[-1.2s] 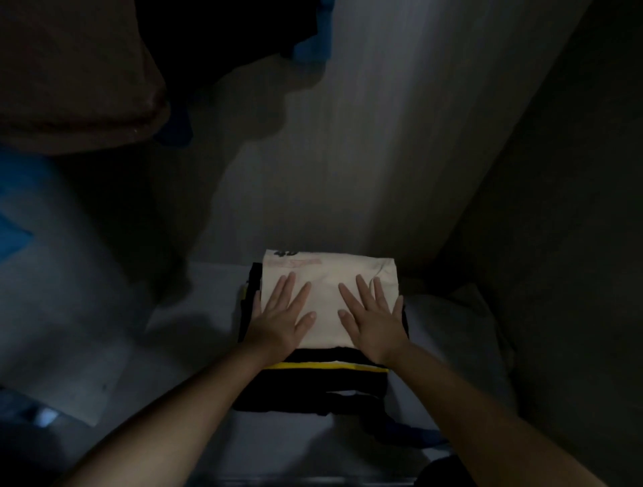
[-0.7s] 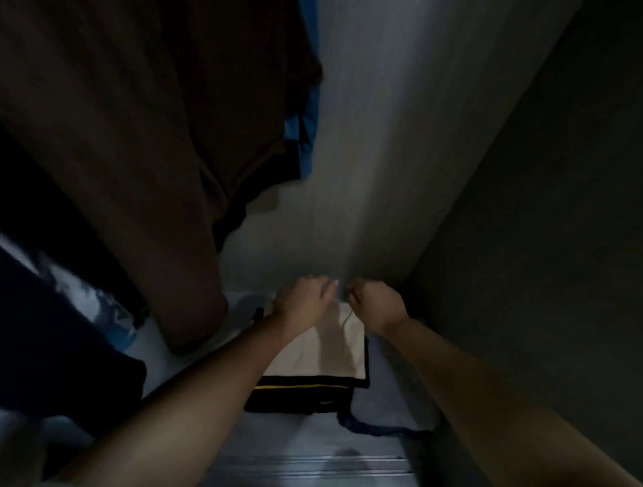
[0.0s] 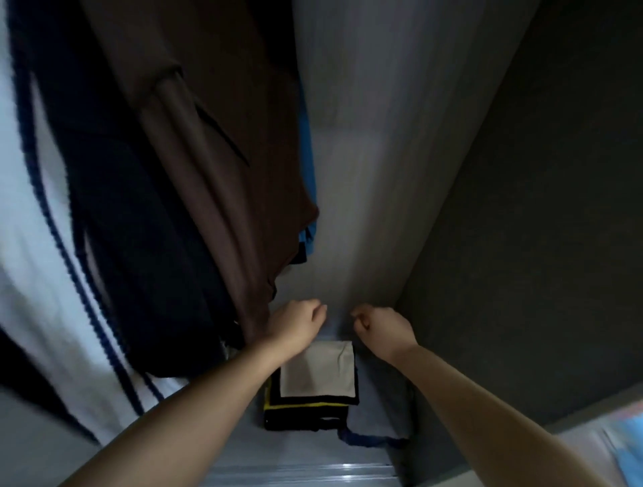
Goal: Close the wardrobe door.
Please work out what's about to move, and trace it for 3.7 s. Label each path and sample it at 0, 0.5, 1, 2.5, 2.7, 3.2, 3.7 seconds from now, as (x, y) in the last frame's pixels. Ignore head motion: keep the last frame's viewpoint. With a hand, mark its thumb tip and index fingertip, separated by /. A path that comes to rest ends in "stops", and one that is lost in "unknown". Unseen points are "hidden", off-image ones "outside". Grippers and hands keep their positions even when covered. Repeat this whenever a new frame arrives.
grey sliding wardrobe door with white stripe: hidden outside outside outside outside outside (429, 17)
left hand: (326, 303)/(315, 322) (148, 341)/(171, 337) outside (32, 111)/outside (166, 120)/outside (366, 195)/(533, 1) (628, 217)/outside
right hand: (357, 317)/(354, 316) (205, 350)/(207, 333) outside (42, 266)/(40, 202) (147, 270)/(156, 224) (290, 251)/(370, 233) (465, 251)/(595, 251)

